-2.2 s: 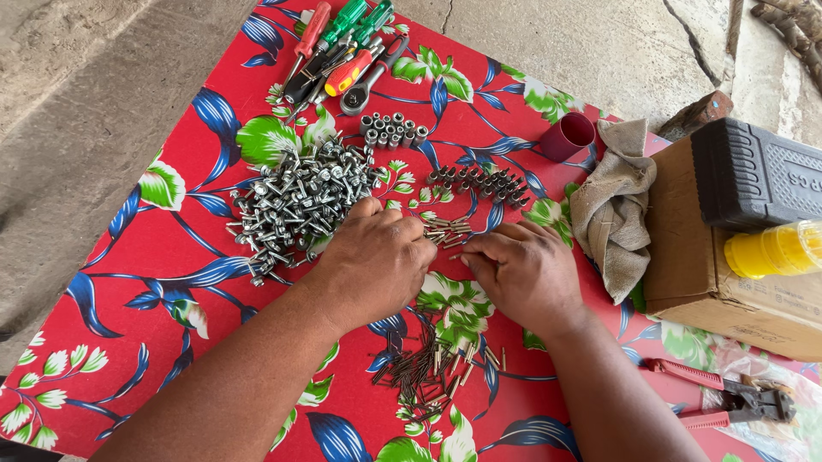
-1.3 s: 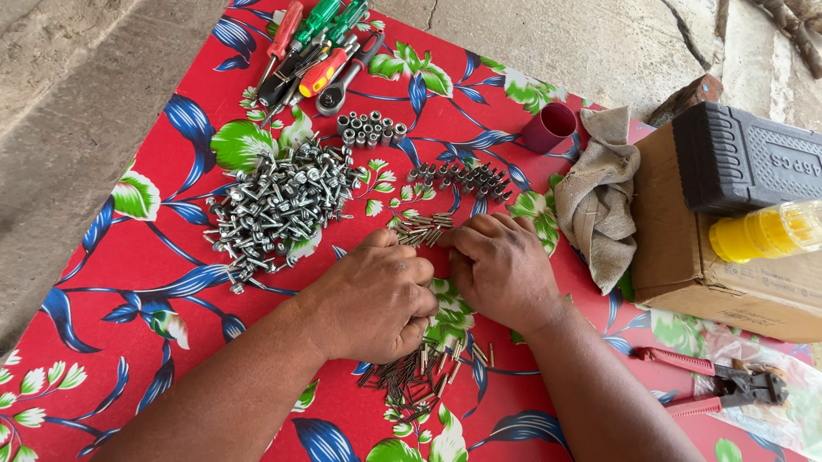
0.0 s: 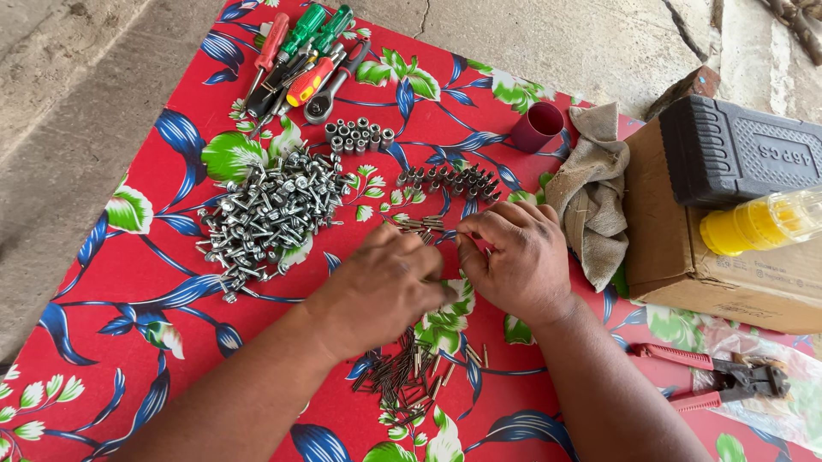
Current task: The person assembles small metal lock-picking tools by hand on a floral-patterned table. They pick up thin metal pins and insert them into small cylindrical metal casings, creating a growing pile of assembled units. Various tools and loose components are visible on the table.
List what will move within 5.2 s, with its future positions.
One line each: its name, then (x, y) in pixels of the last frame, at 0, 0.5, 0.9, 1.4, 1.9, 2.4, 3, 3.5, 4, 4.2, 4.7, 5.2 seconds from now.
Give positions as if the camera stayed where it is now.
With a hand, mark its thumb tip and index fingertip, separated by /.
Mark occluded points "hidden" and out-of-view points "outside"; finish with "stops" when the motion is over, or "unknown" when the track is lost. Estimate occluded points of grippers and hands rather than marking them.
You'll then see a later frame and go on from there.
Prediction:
small metal cylindrical casing: (473, 354) (473, 354) (473, 354) (473, 354) (473, 354) (451, 303) (447, 264) (456, 238) hidden hidden hidden hidden
small metal cylindrical casing: (485, 355) (485, 355) (485, 355) (485, 355) (485, 355) (485, 355) (485, 355) (485, 355) (485, 355) (485, 356) (445, 274) (432, 261)
left hand: (438, 299)/(452, 299) (424, 271)/(411, 265) (404, 254)/(391, 242) (390, 260)/(378, 243) (397, 250)/(386, 240) (402, 249)/(390, 239) (406, 254)/(392, 242) (407, 252)/(393, 241) (426, 285)/(415, 270) (472, 377)/(468, 346) (436, 320)/(435, 287) (386, 257)/(401, 221)
right hand: (464, 240)/(467, 235) (462, 239)/(465, 235) (459, 241)/(462, 235) (457, 244)/(462, 238) (484, 354)/(489, 313) (450, 301)/(479, 281) (453, 263)/(460, 258) (483, 250)/(471, 248) (483, 243)/(462, 226) (474, 242)/(454, 226) (481, 242)/(464, 227) (435, 275)/(446, 262)

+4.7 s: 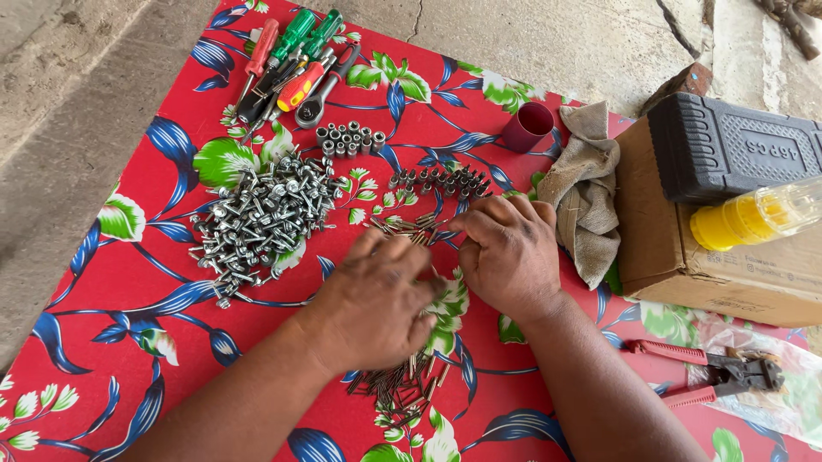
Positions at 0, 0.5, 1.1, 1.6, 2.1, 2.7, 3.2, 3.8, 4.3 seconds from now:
small metal cylindrical casing: (438, 276) (424, 263) (438, 232) hidden hidden hidden hidden hidden hidden
left hand: (429, 322)/(429, 289) (378, 260)/(393, 224) (386, 263)/(399, 238) (392, 290)/(392, 285) (417, 382)/(429, 382) (401, 369)/(412, 368) (389, 291)/(410, 270) (374, 272)/(377, 253) (384, 288)/(396, 277)
right hand: (474, 243)/(456, 228) (429, 277)/(439, 264) (447, 233)/(448, 230) (443, 242)/(445, 237) (444, 241)/(446, 236) (442, 240)/(444, 235) (445, 242)/(445, 234) (425, 284)/(425, 270) (428, 254)/(436, 245)

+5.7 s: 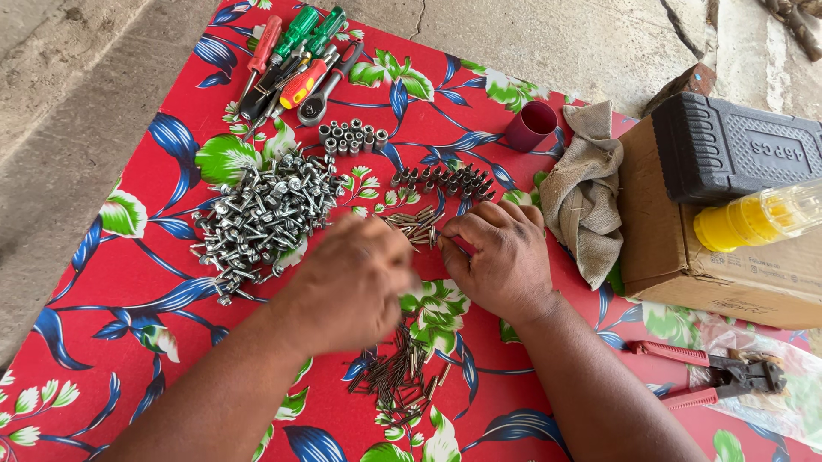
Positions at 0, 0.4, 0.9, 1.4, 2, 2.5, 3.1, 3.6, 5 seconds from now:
small metal cylindrical casing: (444, 373) (444, 373) (426, 286) (414, 254) hidden hidden hidden hidden hidden
small metal cylindrical casing: (432, 386) (432, 386) (432, 386) (432, 386) (432, 386) (432, 386) (430, 392) hidden (407, 269)
left hand: (393, 296)/(408, 293) (425, 390)/(432, 391) (398, 306)/(413, 291) (384, 277)/(397, 262) (386, 280)/(391, 270) (394, 292)/(402, 286) (413, 400)/(416, 403) (411, 398)/(408, 392) (378, 293)/(379, 282)
right hand: (443, 245)/(450, 236) (443, 242)/(451, 238) (449, 240)/(460, 233) (449, 312)/(451, 309) (436, 263)/(450, 254) (436, 252)/(447, 243) (431, 247)/(449, 243) (431, 247)/(447, 243) (438, 242)/(452, 241)

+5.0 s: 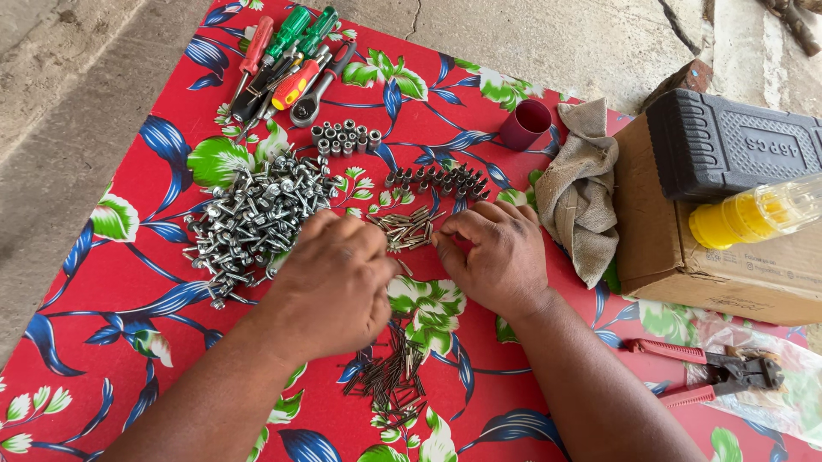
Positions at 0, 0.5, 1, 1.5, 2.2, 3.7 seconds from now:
small metal cylindrical casing: (405, 267) (404, 259) (430, 232) hidden hidden hidden
left hand: (376, 291)/(377, 279) (369, 268)/(382, 258) (374, 280)/(393, 259) (385, 313)/(394, 305) (380, 351)/(389, 353) (396, 279)/(390, 282)
right hand: (435, 239)/(449, 238) (414, 270)/(420, 261) (430, 245)/(444, 240) (435, 244)/(446, 240) (435, 244)/(444, 240) (415, 292)/(424, 276)

